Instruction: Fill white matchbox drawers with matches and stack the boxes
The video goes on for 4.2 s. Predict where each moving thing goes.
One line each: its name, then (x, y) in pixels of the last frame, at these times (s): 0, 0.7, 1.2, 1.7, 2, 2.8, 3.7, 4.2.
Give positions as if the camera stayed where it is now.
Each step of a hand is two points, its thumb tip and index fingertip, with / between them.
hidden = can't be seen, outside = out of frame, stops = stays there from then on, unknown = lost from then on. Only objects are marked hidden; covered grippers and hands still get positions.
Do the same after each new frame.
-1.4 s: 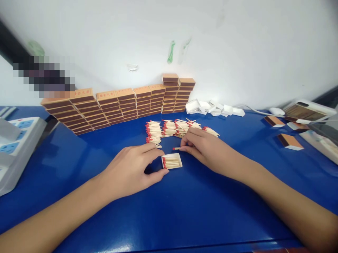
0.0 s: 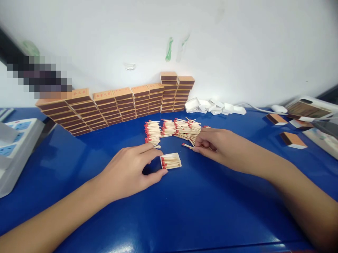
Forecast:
small bunch of red-tipped matches: (188, 146) (172, 162) hidden hidden hidden hidden hidden hidden
small bunch of red-tipped matches: hidden hidden hidden (193, 149) (191, 150) (171, 162) hidden hidden
right hand: (195, 147)/(201, 153) (180, 159)/(181, 162) (181, 161)/(182, 164) (194, 142)/(204, 146) (193, 150)/(201, 155) (177, 161)/(180, 162) (174, 161)/(176, 165) (193, 138)/(197, 141)

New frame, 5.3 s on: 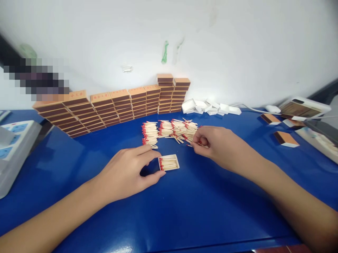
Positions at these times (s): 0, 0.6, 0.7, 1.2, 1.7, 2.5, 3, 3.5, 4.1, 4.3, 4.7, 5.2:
small bunch of red-tipped matches: (192, 144) (170, 161) hidden hidden hidden hidden hidden hidden hidden hidden hidden hidden
red-tipped match: hidden (167, 148) (167, 148) (172, 147) (185, 149) (172, 154) hidden hidden hidden hidden hidden hidden
small bunch of red-tipped matches: hidden hidden hidden hidden hidden hidden hidden (176, 140) (177, 148) (177, 150) (173, 152) hidden
right hand: (197, 145)/(198, 147) (174, 158)/(174, 161) (174, 155)/(175, 158) (174, 147)/(178, 152) (189, 148)/(193, 153) (175, 153)/(178, 156) (177, 145)/(178, 147) (182, 141)/(185, 145) (182, 145)/(183, 148) (182, 147)/(183, 151) (177, 151)/(179, 154) (177, 141)/(179, 144)

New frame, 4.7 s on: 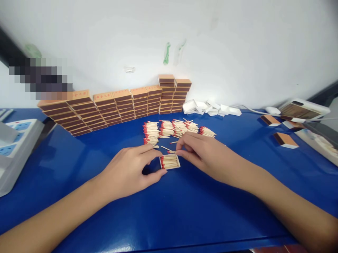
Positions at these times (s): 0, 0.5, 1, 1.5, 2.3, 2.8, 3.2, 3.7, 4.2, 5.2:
small bunch of red-tipped matches: hidden hidden hidden (172, 153) (181, 149) (182, 149) (169, 159) hidden hidden hidden
right hand: (178, 151)/(180, 154) (178, 142)/(180, 144) (178, 147)/(163, 146) (172, 150)/(174, 154) (182, 144)/(183, 149) (181, 147)/(185, 151) (168, 157)/(170, 164) (197, 143)/(203, 145) (194, 144)/(201, 148) (193, 146)/(198, 150)

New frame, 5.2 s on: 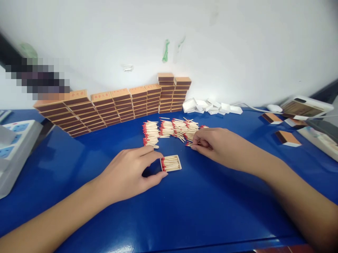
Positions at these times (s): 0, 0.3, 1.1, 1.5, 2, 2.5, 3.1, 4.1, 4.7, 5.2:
white matchbox drawer: (171, 164) (171, 164) (170, 165) (170, 165) (172, 165) (170, 158) (169, 162) (167, 160) (166, 157) (163, 141)
orange and brown matchbox sleeve: (166, 76) (166, 76) (166, 76) (166, 76) (166, 76) (166, 76) (166, 76) (163, 73) (166, 66) (182, 132)
small bunch of red-tipped matches: (191, 145) (191, 146) (171, 162) hidden hidden hidden hidden hidden hidden hidden
left hand: (163, 171)/(164, 160) (164, 171)/(164, 160) (165, 171)/(163, 162) (164, 171)/(164, 160) (164, 172)/(164, 161) (162, 166)/(162, 154) (162, 168)/(162, 158) (159, 169)/(161, 159) (158, 165)/(159, 155) (156, 152)/(154, 138)
right hand: (194, 145)/(199, 150) (193, 146)/(201, 151) (173, 160)/(175, 164) (174, 160)/(176, 163) (170, 153)/(176, 159) (183, 134)/(182, 138) (174, 157)/(167, 161) (162, 57)/(175, 75) (167, 49)/(178, 64) (185, 121)/(191, 136)

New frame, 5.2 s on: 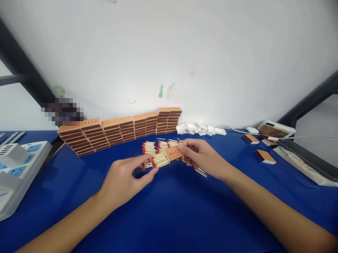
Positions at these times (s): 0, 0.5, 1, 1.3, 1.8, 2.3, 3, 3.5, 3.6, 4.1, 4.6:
white matchbox drawer: (160, 160) (160, 163) (161, 163) (160, 163) (160, 171) hidden hidden hidden hidden hidden hidden
orange and brown matchbox sleeve: (175, 153) (174, 157) (174, 159) (174, 160) (170, 170) (168, 179) (108, 119) stops
white matchbox drawer: (182, 127) (182, 127) (182, 127) (182, 127) (182, 127) (182, 127) (182, 127) (182, 127) (182, 127) (182, 129) (170, 169)
left hand: (155, 170)/(154, 158) (155, 171)/(155, 159) (157, 172)/(156, 158) (156, 171)/(155, 157) (163, 180)/(162, 166) (166, 195)/(161, 176) (103, 119)/(100, 115) (104, 122)/(98, 110) (108, 124)/(103, 112) (147, 162)/(150, 160) (159, 177)/(158, 161)
right hand: (177, 145)/(182, 156) (176, 150)/(181, 160) (177, 150)/(180, 157) (179, 151)/(172, 153) (174, 156)/(163, 159) (170, 161)/(158, 169) (175, 159)/(166, 160) (174, 160)/(168, 162) (179, 156)/(176, 160) (188, 130)/(185, 128) (175, 171)/(174, 174)

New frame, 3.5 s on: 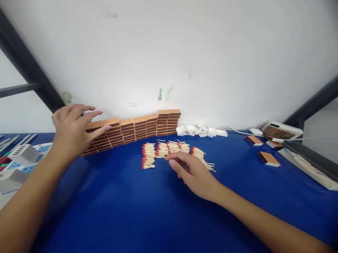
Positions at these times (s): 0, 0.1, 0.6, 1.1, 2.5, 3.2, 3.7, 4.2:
white matchbox drawer: (182, 129) (182, 129) (182, 130) (167, 169) (167, 178) stops
left hand: (105, 124)/(100, 113) (109, 126)/(104, 115) (144, 162)/(148, 160) (156, 176)/(155, 161) (159, 183)/(163, 174) (159, 184)/(161, 173) stops
right hand: (170, 160)/(165, 162) (175, 156)/(173, 160) (187, 131)/(184, 130) (172, 171)/(170, 174) (170, 178)/(171, 181) (186, 159)/(187, 162) (187, 159)/(188, 163) (184, 161)/(186, 165)

